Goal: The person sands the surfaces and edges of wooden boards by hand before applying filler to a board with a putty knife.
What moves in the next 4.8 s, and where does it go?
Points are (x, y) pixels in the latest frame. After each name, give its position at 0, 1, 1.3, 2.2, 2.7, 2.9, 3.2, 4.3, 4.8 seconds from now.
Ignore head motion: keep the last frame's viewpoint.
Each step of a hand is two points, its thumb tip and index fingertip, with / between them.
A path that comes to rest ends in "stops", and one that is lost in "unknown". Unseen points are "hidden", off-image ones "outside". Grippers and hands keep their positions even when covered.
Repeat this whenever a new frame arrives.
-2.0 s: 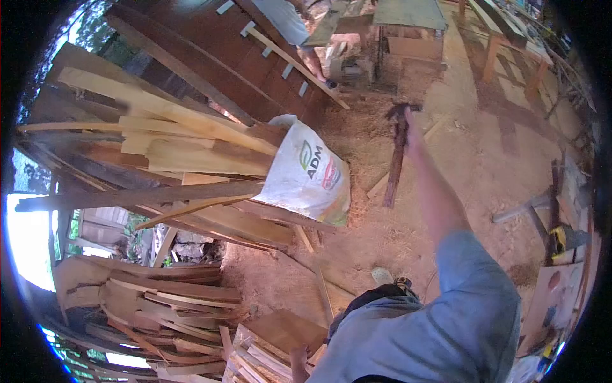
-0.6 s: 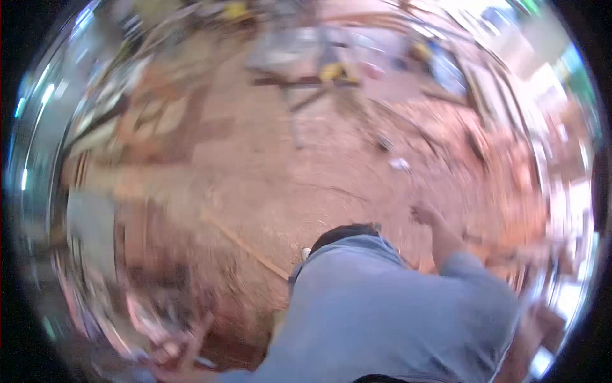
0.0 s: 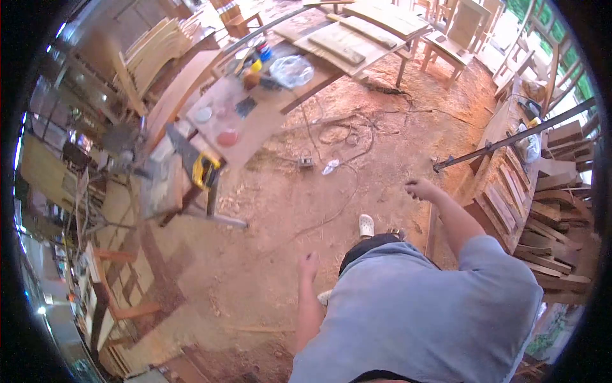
wooden seat panel with two battens: (344, 44) (352, 39) (348, 39) (355, 41) (348, 46) (350, 52) (349, 52) (351, 58) (351, 58)
black rectangular filler plate: (246, 106) (246, 106) (246, 106) (246, 106) (246, 106) (246, 106) (246, 106) (298, 70) (305, 71)
left hand: (313, 258)/(311, 258) (315, 65)/(317, 74) (315, 63)/(315, 74) (309, 66)/(313, 77) (310, 70)/(313, 78) (311, 67)/(318, 83) (320, 62)/(325, 77) (294, 75)/(283, 75) (307, 67)/(307, 73)
right hand: (405, 189)/(404, 188) (405, 49)/(404, 53) (379, 33)/(383, 36) (378, 33)/(378, 41) (377, 31)/(382, 39) (378, 31)/(381, 40) (381, 33)/(381, 39) (357, 41)/(349, 45) (357, 38)/(349, 39)

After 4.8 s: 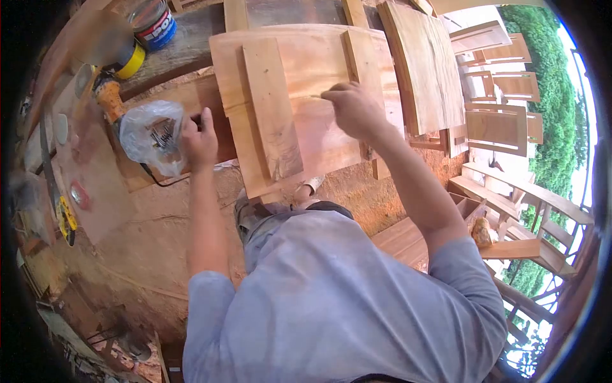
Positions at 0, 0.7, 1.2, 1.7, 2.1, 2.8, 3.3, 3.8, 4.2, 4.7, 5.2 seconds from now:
dark metal putty scraper: (330, 96) (312, 100) (304, 92) (330, 96) (331, 99) (396, 90) (388, 86) (398, 96) (399, 93) (395, 93) (355, 91)
left hand: (207, 110)/(202, 118) (203, 108)/(201, 117) (200, 108)/(199, 118) (199, 106)/(198, 115) (199, 108)/(198, 116) (197, 109)/(192, 117) (196, 108)/(188, 122) (197, 107)/(189, 123) (197, 106)/(188, 122) (200, 105)/(192, 119) (203, 105)/(196, 119)
right hand: (337, 105)/(325, 92) (335, 103)/(317, 100) (324, 93)/(306, 93) (347, 94)/(329, 92) (348, 103)/(329, 96) (409, 96)/(396, 89) (403, 94)/(388, 90) (405, 99)/(395, 96) (410, 94)/(398, 90) (404, 95)/(393, 93) (368, 98)/(354, 88)

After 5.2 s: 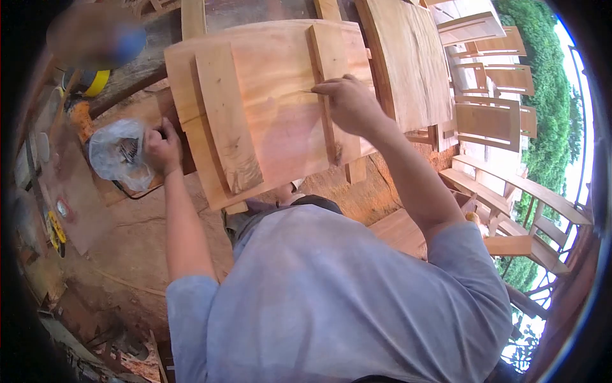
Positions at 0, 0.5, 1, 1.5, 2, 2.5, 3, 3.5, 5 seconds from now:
wooden seat panel with two battens: (273, 105) (273, 105) (273, 105) (273, 105) (273, 105) (273, 105) (271, 94) (333, 115) outside
dark metal putty scraper: (319, 92) (315, 94) (299, 105) (331, 98) (309, 104) (296, 110) (375, 133) (461, 136) (378, 1)
left hand: (166, 117)/(161, 131) (166, 121)/(164, 130) (170, 120)/(166, 133) (167, 126)/(166, 135) (169, 121)/(165, 131) (163, 123)/(161, 129) (187, 173)/(194, 172) (147, 214)/(157, 203) unknown
right hand: (334, 99)/(319, 88) (321, 100)/(319, 98) (313, 120)/(302, 104) (333, 97)/(331, 89) (316, 108)/(304, 100) (312, 112)/(303, 106) (389, 131)/(378, 124) (479, 140)/(465, 114) outside

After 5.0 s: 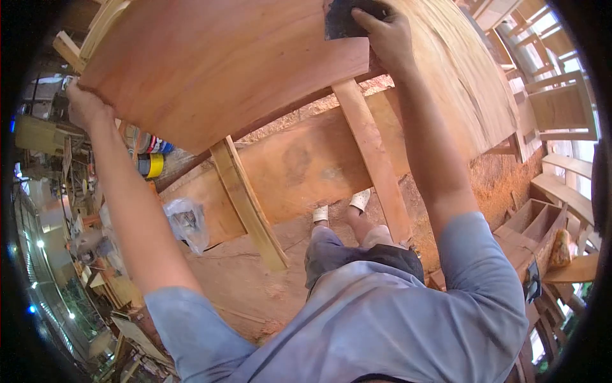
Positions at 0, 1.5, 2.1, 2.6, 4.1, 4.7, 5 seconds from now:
wooden seat panel with two battens: (225, 62) (230, 59) (222, 50) (222, 50) (345, 217) (531, 172) (539, 159)
dark metal putty scraper: (348, 19) (151, 133) (149, 111) (148, 91) (436, 224) (520, 244) (520, 259)
left hand: (75, 77)/(86, 75) (75, 72)/(81, 65) (83, 62)/(99, 53) (90, 55)/(109, 37) (217, 281)/(217, 257) (417, 205)/(411, 152) (503, 128)/(502, 125)
right hand: (354, 11)/(350, 0) (153, 135)/(152, 133) (137, 111)/(141, 104) (147, 88)/(152, 82) (434, 197)/(424, 204) (529, 222)/(523, 213) (530, 244)/(527, 237)

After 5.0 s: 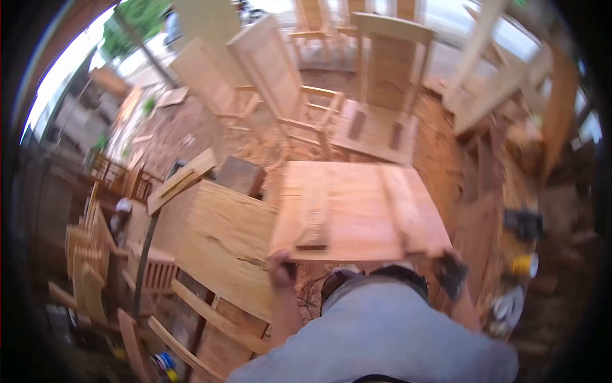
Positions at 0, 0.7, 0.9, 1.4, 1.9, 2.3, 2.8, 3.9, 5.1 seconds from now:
wooden seat panel with two battens: (356, 211) (387, 102) (383, 97) (377, 123) (377, 121) (379, 128) stops
dark metal putty scraper: (450, 275) (439, 162) (428, 147) (413, 180) (411, 177) (405, 167) (330, 191) (328, 244) (294, 345)
pale wooden board with a dark edge streak: (220, 273) (220, 273) (220, 273) (220, 273) (220, 273) (220, 273) (220, 273) (228, 277) (200, 316)
pale wooden board with dark grain marks: (234, 220) (234, 220) (234, 220) (234, 220) (234, 220) (234, 220) (234, 220) (254, 231) (249, 314)
left hand: (282, 254)/(284, 248) (334, 120)/(336, 119) (332, 117)/(334, 116) (328, 146)/(331, 148) (334, 140)/(338, 146) (363, 207)/(364, 216) (334, 321)/(338, 319) (240, 305)/(244, 307) (214, 351)/(220, 344)
right hand: (450, 252)/(441, 249) (433, 145)/(433, 149) (422, 134)/(423, 137) (408, 167)/(407, 173) (407, 166)/(407, 172) (397, 155)/(393, 162) (312, 182)/(313, 190) (298, 230)/(307, 229) (271, 335)/(276, 335)

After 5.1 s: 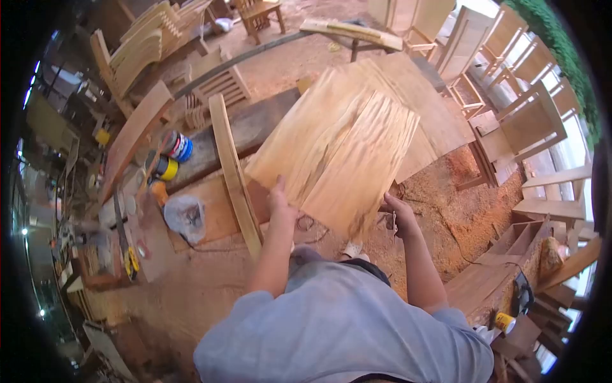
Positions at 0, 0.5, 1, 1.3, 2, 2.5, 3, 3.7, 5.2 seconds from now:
dark metal putty scraper: (392, 218) (307, 222) (293, 250) (299, 254) (376, 244) (419, 235) (429, 213) (339, 247) (344, 250)
pale wooden board with a dark edge streak: (304, 129) (264, 132) (278, 123) (279, 124) (272, 121) stops
pale wooden board with dark grain marks: (363, 165) (305, 185) (303, 199) (305, 197) (314, 196) (309, 199) stops
left hand: (282, 174)/(286, 173) (222, 153)/(226, 156) (219, 143)/(220, 153) (213, 141)/(207, 150) (288, 172)/(278, 176) (298, 194)/(291, 191) (257, 236)/(258, 237) (230, 218)/(227, 212) (263, 189)/(259, 179)
right hand: (386, 193)/(378, 200) (305, 199)/(303, 209) (297, 225)/(295, 227) (314, 225)/(306, 233) (380, 219)/(372, 227) (431, 224)/(421, 229) (438, 209)/(433, 194) (338, 247)/(343, 236) (343, 257)/(340, 243)

